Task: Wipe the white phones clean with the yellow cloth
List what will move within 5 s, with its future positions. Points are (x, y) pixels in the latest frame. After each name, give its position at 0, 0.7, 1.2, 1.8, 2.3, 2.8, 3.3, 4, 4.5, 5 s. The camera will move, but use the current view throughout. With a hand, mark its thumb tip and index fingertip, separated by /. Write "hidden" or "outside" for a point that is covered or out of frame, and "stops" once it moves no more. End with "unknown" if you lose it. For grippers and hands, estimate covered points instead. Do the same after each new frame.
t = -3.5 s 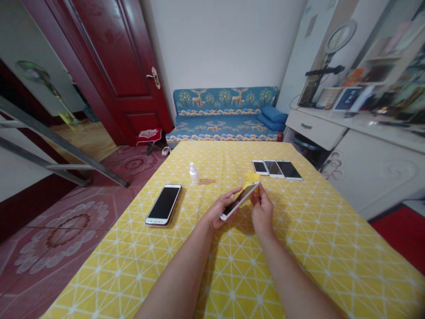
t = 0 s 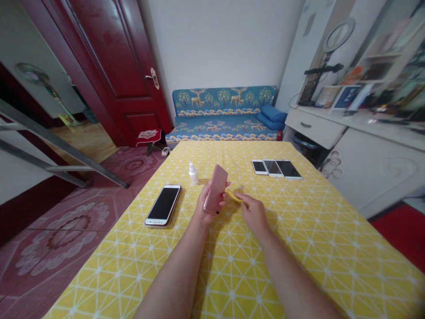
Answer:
yellow cloth: (233, 196) (236, 205) (236, 205) (236, 205) (236, 205) (236, 205) (232, 204) (227, 200) (242, 195) (248, 189)
white phone with pink back: (216, 190) (234, 186) (264, 191) (265, 185) stops
white phone with red case: (163, 204) (163, 204) (163, 204) (163, 204) (163, 204) (161, 205) (164, 204) (179, 206) (214, 202) (227, 196)
left hand: (212, 182)/(224, 178) (234, 191)/(223, 174) (235, 193)/(232, 185) (235, 194)/(232, 187) (226, 192)/(229, 187) (188, 188)/(177, 182) (183, 191)/(171, 186) (195, 195)/(176, 179) (216, 183)/(216, 185) (215, 189)/(224, 186)
right hand: (242, 201)/(234, 191) (244, 196)/(244, 190) (276, 196)/(278, 194) (268, 193)/(275, 190) (259, 199)/(261, 194) (259, 194)/(262, 191) (232, 215)/(230, 202) (236, 204)/(232, 204) (252, 191)/(250, 194) (251, 192)/(252, 187)

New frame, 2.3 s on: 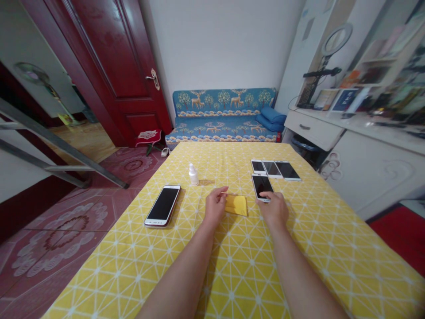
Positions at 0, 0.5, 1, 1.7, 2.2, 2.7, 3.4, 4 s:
yellow cloth: (236, 205) (236, 205) (232, 204) (228, 201) (242, 195) (248, 190) (253, 191) (244, 184)
white phone with red case: (163, 205) (161, 206) (164, 205) (179, 206) (215, 203) (227, 197) (224, 195) (235, 204)
left hand: (226, 193)/(229, 188) (188, 189)/(177, 182) (183, 192)/(171, 186) (195, 196)/(176, 180) (216, 184)/(216, 186) (215, 190)/(224, 187) (216, 186)/(232, 184) (230, 190)/(244, 197)
right hand: (259, 200)/(261, 195) (259, 195)/(262, 192) (232, 215)/(230, 203) (236, 205)/(232, 205) (252, 192)/(249, 194) (251, 193)/(252, 188) (257, 193)/(258, 188) (249, 194)/(245, 183)

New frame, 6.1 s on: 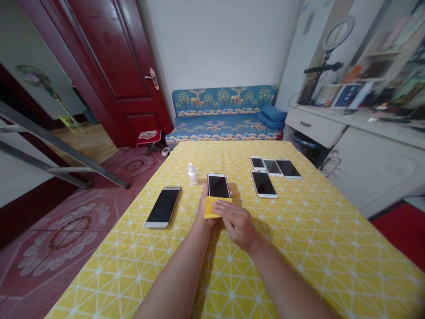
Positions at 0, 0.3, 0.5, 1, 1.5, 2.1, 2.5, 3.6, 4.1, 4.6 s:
yellow cloth: (216, 207) (223, 195) (232, 186) (239, 188) (224, 200) (226, 200) (224, 191) (246, 185) (228, 187) (209, 214)
white phone with red case: (218, 192) (230, 200) (233, 207) (229, 207) (220, 193) (220, 191) (222, 195) (230, 203) (228, 206) (214, 196)
left hand: (209, 184)/(224, 186) (227, 190)/(233, 193) (231, 191)/(240, 198) (226, 191)/(234, 193) (212, 187)/(216, 188) (212, 187)/(215, 189) (224, 190)/(225, 189) (231, 195)/(243, 202) (226, 192)/(235, 192) (207, 187)/(225, 185)
right hand: (224, 216)/(210, 211) (231, 206)/(219, 197) (241, 199)/(230, 187) (250, 196)/(239, 190) (238, 207)/(225, 203) (240, 206)/(227, 200) (238, 205)/(228, 192) (247, 197)/(245, 186) (236, 201)/(227, 189) (222, 219)/(207, 218)

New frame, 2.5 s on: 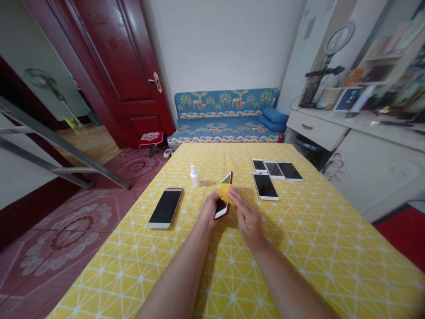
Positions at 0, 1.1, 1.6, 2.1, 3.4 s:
yellow cloth: (225, 192) (247, 187) (229, 188) (211, 215) (238, 203)
white phone with red case: (223, 197) (231, 205) (229, 208) (216, 198) (218, 190)
left hand: (226, 192)/(226, 191) (232, 197)/(244, 204) (228, 193)/(236, 194) (209, 188)/(226, 187) (208, 182)/(224, 183)
right hand: (239, 207)/(230, 193) (249, 199)/(246, 188) (238, 203)/(228, 190) (224, 220)/(209, 219) (238, 204)/(232, 195)

